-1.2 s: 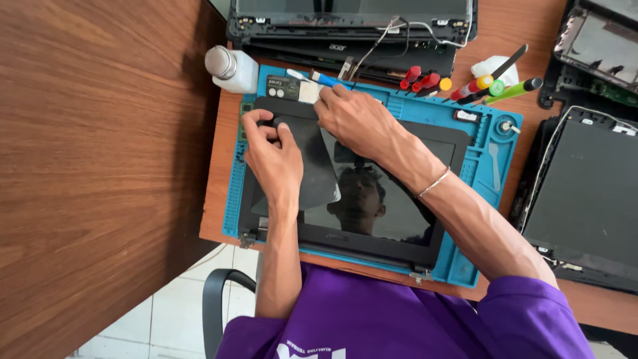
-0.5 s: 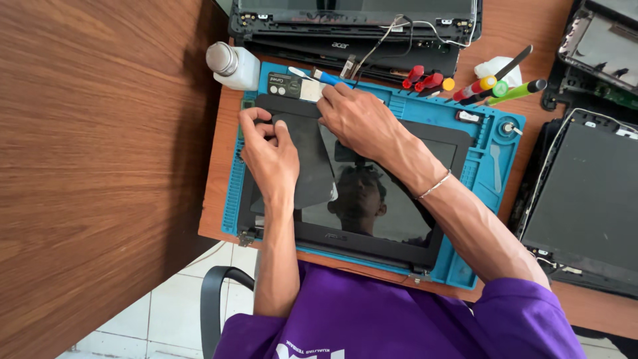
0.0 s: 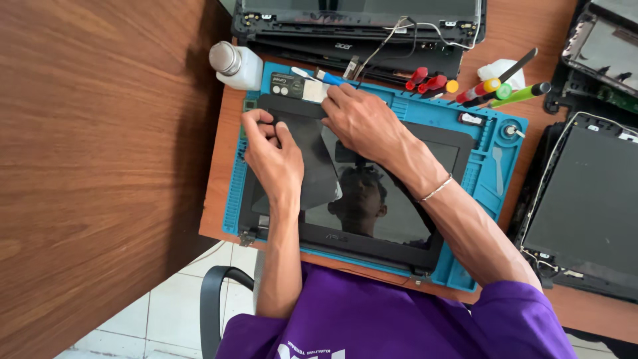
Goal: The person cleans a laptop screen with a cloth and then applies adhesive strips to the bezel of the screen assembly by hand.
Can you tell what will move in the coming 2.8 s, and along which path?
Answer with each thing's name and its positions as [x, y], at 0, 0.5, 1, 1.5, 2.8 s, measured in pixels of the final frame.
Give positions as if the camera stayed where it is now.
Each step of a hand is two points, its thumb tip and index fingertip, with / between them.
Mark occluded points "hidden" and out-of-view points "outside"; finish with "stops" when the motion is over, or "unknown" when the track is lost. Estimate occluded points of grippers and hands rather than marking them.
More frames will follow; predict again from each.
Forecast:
left hand: [280, 124]/[269, 118] [284, 118]/[271, 108] [285, 116]/[270, 108] [283, 119]/[267, 115] [296, 122]/[279, 107]
right hand: [321, 125]/[329, 108] [324, 124]/[331, 106] [321, 125]/[330, 105] [328, 129]/[334, 111] [347, 127]/[329, 104]

